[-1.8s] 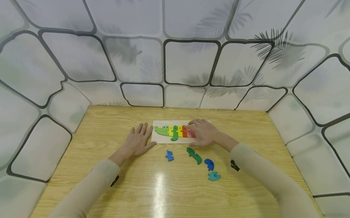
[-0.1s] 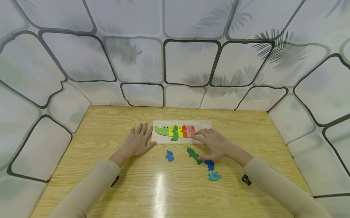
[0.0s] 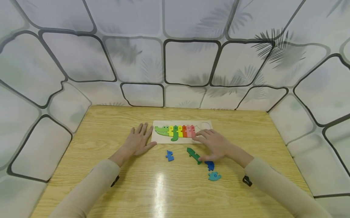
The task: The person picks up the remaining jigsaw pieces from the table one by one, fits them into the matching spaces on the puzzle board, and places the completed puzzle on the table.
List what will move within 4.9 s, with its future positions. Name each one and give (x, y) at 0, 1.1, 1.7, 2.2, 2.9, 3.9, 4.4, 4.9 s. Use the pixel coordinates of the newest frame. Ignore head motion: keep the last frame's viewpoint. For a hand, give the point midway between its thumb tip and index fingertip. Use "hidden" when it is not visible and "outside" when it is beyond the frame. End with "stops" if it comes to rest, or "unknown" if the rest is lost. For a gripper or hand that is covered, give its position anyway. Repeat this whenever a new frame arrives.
right hand: (195, 148) (197, 156) (197, 159) (197, 159) (196, 160) (195, 162) (196, 161) (195, 158)

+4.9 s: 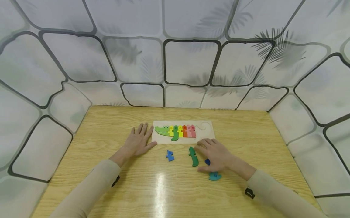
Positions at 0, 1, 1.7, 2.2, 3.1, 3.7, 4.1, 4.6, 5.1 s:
dark green crocodile leg puzzle piece: (194, 156) (194, 156) (194, 157) (195, 156) (197, 149) (199, 144) (200, 141) (201, 137) (200, 134)
right hand: (195, 158) (192, 155) (192, 156) (192, 155) (196, 148) (198, 143) (199, 140) (200, 137) (199, 134)

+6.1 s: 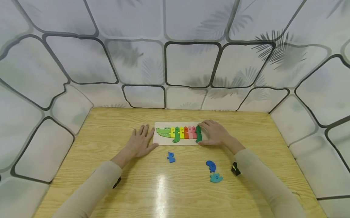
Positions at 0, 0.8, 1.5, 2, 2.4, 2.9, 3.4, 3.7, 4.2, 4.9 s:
right hand: (197, 134) (198, 134) (197, 134) (197, 134) (198, 134) (197, 134) (198, 134) (197, 135) (195, 138) (191, 145)

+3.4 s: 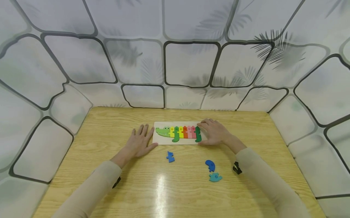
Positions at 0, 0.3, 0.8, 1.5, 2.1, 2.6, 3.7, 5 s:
right hand: (197, 134) (196, 135) (194, 138) (190, 144) (184, 150) (177, 153) (171, 159) (172, 157)

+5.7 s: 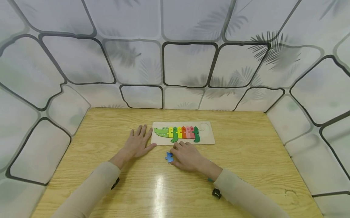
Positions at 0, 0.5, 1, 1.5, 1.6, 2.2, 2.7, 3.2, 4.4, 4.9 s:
small blue notched puzzle piece: (170, 157) (172, 158) (175, 157) (179, 156) (180, 156) (185, 153) (189, 150) (192, 146) (197, 137) (200, 134)
right hand: (171, 158) (173, 158) (176, 158) (181, 156) (181, 155) (186, 153) (190, 150) (193, 146) (198, 138) (200, 136)

